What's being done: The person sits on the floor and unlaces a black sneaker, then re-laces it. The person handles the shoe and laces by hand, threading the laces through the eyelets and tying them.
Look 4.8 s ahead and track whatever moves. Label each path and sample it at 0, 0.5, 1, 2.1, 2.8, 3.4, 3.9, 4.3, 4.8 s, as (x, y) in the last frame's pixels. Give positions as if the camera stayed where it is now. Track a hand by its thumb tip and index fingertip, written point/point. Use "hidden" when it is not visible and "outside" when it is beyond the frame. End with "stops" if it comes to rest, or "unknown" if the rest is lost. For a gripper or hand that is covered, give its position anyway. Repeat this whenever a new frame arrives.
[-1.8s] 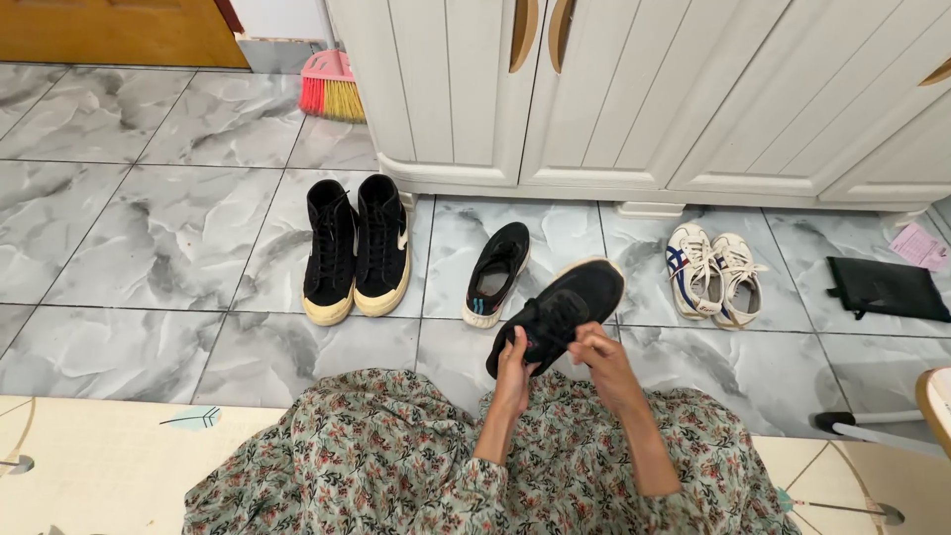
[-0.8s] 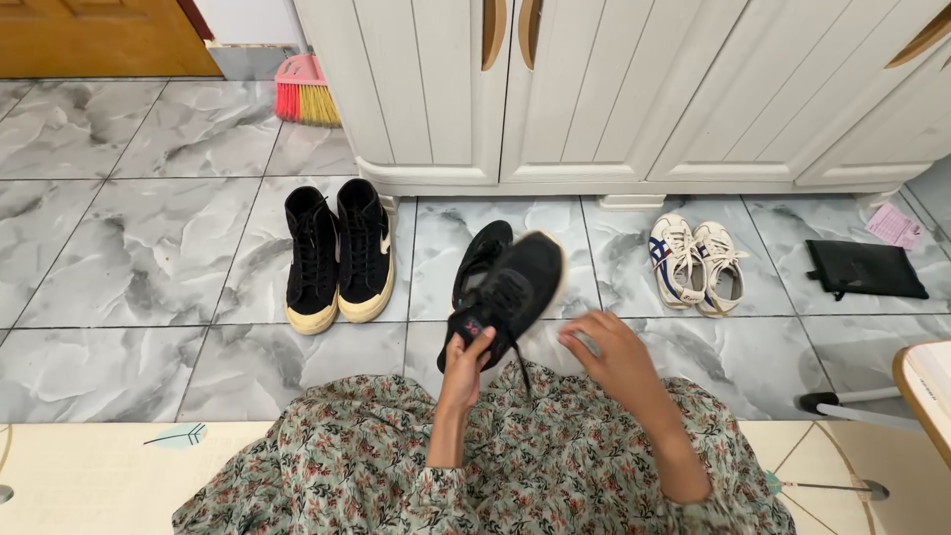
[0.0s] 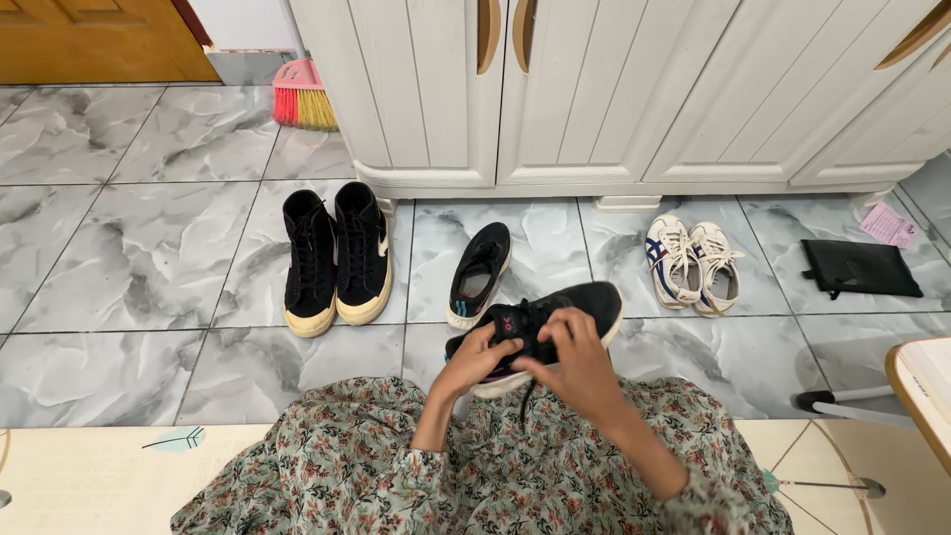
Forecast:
black low-top sneaker with laces: (535, 333) (533, 327) (555, 324) (550, 362) (567, 395) (539, 351) (544, 333) (543, 347) (530, 342)
left hand: (520, 343)/(523, 337) (521, 347)/(519, 341) (535, 358)/(531, 337) (531, 348)/(537, 342) (544, 367)/(550, 366) (527, 345)/(518, 341) (528, 337)/(525, 343) (523, 341)/(522, 341) (516, 333)/(512, 327)
right hand: (521, 364)/(548, 334) (536, 356)/(550, 354) (441, 473)/(457, 434) (554, 367)/(555, 356) (557, 386)/(587, 392) (539, 349)/(548, 343) (545, 338)/(569, 348) (538, 368)/(564, 371) (548, 354)/(576, 355)

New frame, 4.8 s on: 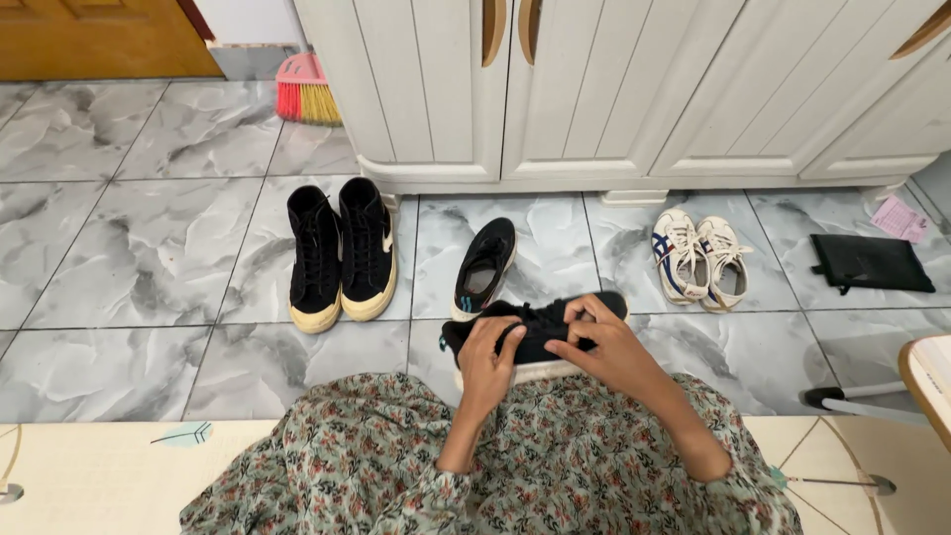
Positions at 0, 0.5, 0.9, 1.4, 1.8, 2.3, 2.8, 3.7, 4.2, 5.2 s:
black low-top sneaker with laces: (535, 336) (541, 349) (548, 350) (546, 337) (534, 349) (541, 371) (552, 368) (561, 354) (550, 345) (553, 370)
left hand: (521, 326)/(517, 320) (522, 331)/(518, 332) (534, 333)/(529, 337) (520, 317)/(518, 333) (524, 323)/(515, 326) (541, 329)/(529, 344) (551, 337)/(539, 345) (528, 343)/(537, 347) (551, 337)/(542, 296) (531, 338)/(531, 336)
right hand: (553, 348)/(581, 349) (545, 360)/(554, 353) (571, 349)/(592, 365) (571, 343)/(589, 357) (555, 333)/(569, 313) (569, 335)/(580, 351) (558, 352)/(565, 338) (557, 350)/(561, 343) (578, 315)/(565, 314) (540, 347)/(552, 344)

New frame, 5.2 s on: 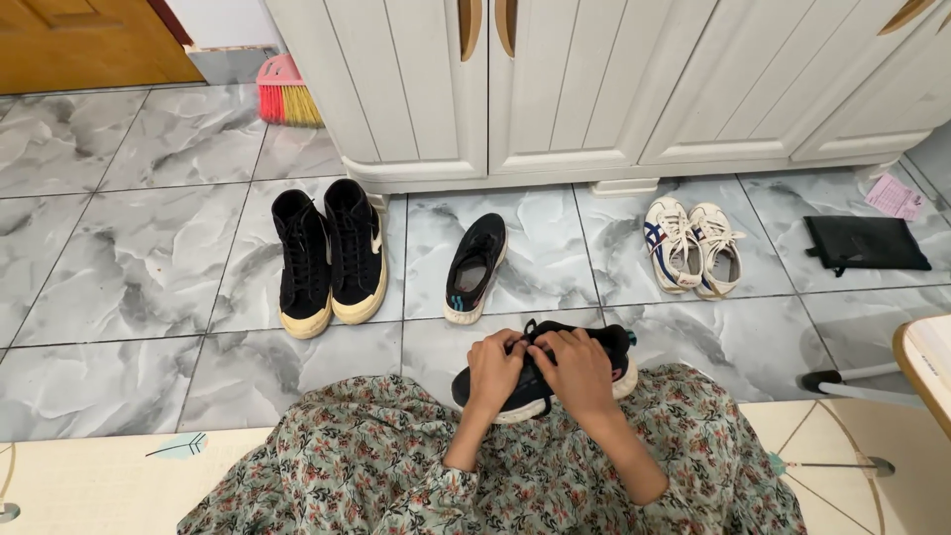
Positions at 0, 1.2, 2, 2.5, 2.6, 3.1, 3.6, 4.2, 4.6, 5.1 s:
black low-top sneaker with laces: (544, 370) (546, 371) (543, 365) (538, 356) (536, 359) (506, 367) (528, 360) (538, 353) (545, 347) (527, 344)
left hand: (521, 339)/(521, 336) (525, 340)/(526, 342) (519, 333)/(524, 335) (517, 339)/(516, 334) (516, 345)/(517, 337) (515, 362)/(513, 345) (519, 358)/(518, 341) (527, 361)/(535, 337) (533, 361)/(548, 334) (512, 339)/(526, 319)
right hand: (529, 348)/(541, 344) (551, 354)/(549, 343) (540, 337)/(542, 337) (529, 343)/(535, 346) (529, 343)/(530, 348) (529, 350)/(527, 368) (537, 345)/(534, 345) (552, 353)/(550, 342) (558, 343)/(551, 365) (549, 325)/(544, 309)

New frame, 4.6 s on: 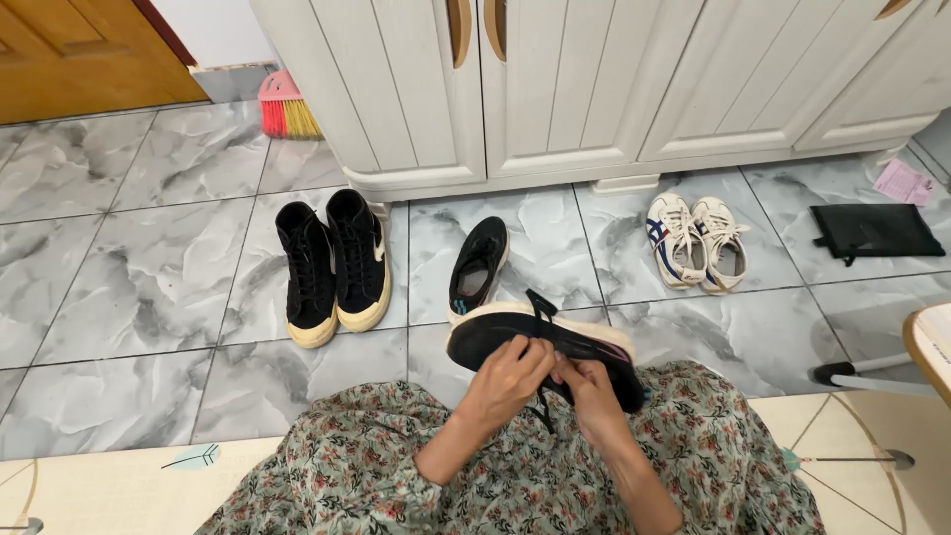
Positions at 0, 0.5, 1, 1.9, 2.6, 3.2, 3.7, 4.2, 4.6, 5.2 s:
black low-top sneaker with laces: (542, 352) (523, 350) (514, 356) (526, 322) (511, 310) (509, 322) (491, 318) (509, 324) (500, 324) (496, 325)
left hand: (530, 367)/(544, 339) (508, 345)/(522, 324) (505, 344)/(512, 335) (507, 373)/(509, 368) (515, 354)/(477, 313) (525, 356)/(497, 327) (501, 345)/(468, 313) (516, 359)/(503, 342) (505, 351)/(509, 338) (506, 345)/(510, 341)
right hand: (556, 348)/(550, 370) (544, 330)/(539, 315) (615, 274)/(603, 272) (575, 303)/(574, 284) (518, 343)/(530, 311) (498, 312)/(503, 309) (623, 345)/(611, 353) (515, 336)/(513, 311) (518, 337)/(512, 316) (522, 327)/(518, 317)

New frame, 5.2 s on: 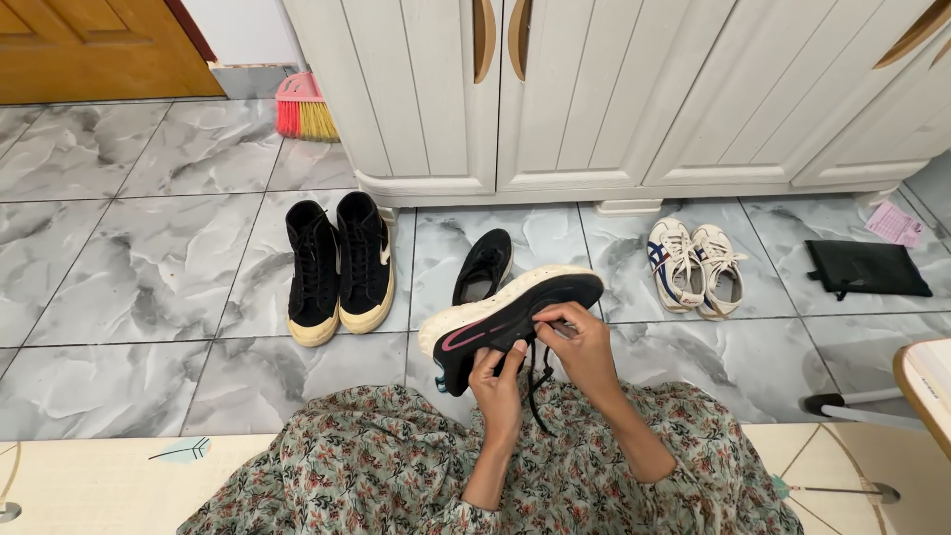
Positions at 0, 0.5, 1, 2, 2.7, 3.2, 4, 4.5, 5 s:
black low-top sneaker with laces: (511, 324) (522, 334) (528, 346) (523, 355) (520, 363) (526, 369) (524, 371) (520, 367) (515, 374)
left hand: (519, 344)/(522, 341) (526, 346)/(511, 329) (507, 329)/(500, 328) (507, 331)/(502, 346) (501, 329)/(498, 360) (516, 341)/(510, 363) (524, 344)/(511, 366) (512, 335)/(503, 358) (502, 334)/(497, 364)
right hand: (537, 327)/(534, 317) (536, 338)/(528, 315) (550, 320)/(547, 311) (533, 341)/(530, 331) (531, 349)/(522, 335) (566, 309)/(565, 303) (560, 314)/(560, 302) (542, 334)/(544, 331) (553, 323)/(545, 307)

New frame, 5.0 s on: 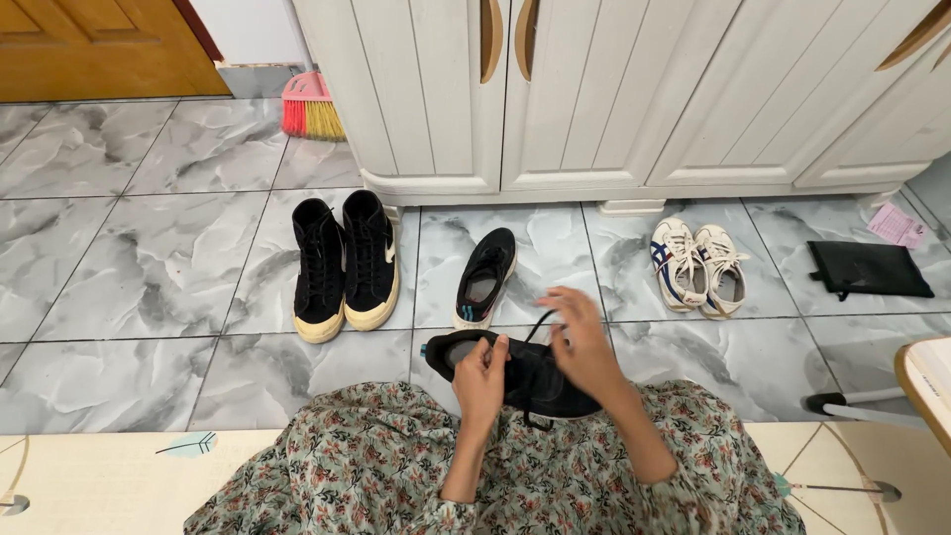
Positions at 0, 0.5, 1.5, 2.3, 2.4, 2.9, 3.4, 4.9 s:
black low-top sneaker with laces: (516, 373) (522, 382) (479, 318) (508, 322) (510, 324) (481, 309) (513, 319) (522, 318)
left hand: (502, 333)/(497, 364) (508, 339)/(502, 360) (450, 303)/(463, 321) (488, 327)/(505, 324) (493, 326)/(508, 325) (472, 314)/(480, 309) (468, 327)/(514, 316) (502, 325)/(516, 326)
right hand: (553, 322)/(546, 306) (522, 365)/(535, 362) (645, 277)/(627, 295) (504, 333)/(512, 327) (504, 340)/(513, 334) (503, 395)/(521, 414) (493, 363)/(494, 357) (531, 341)/(545, 337)

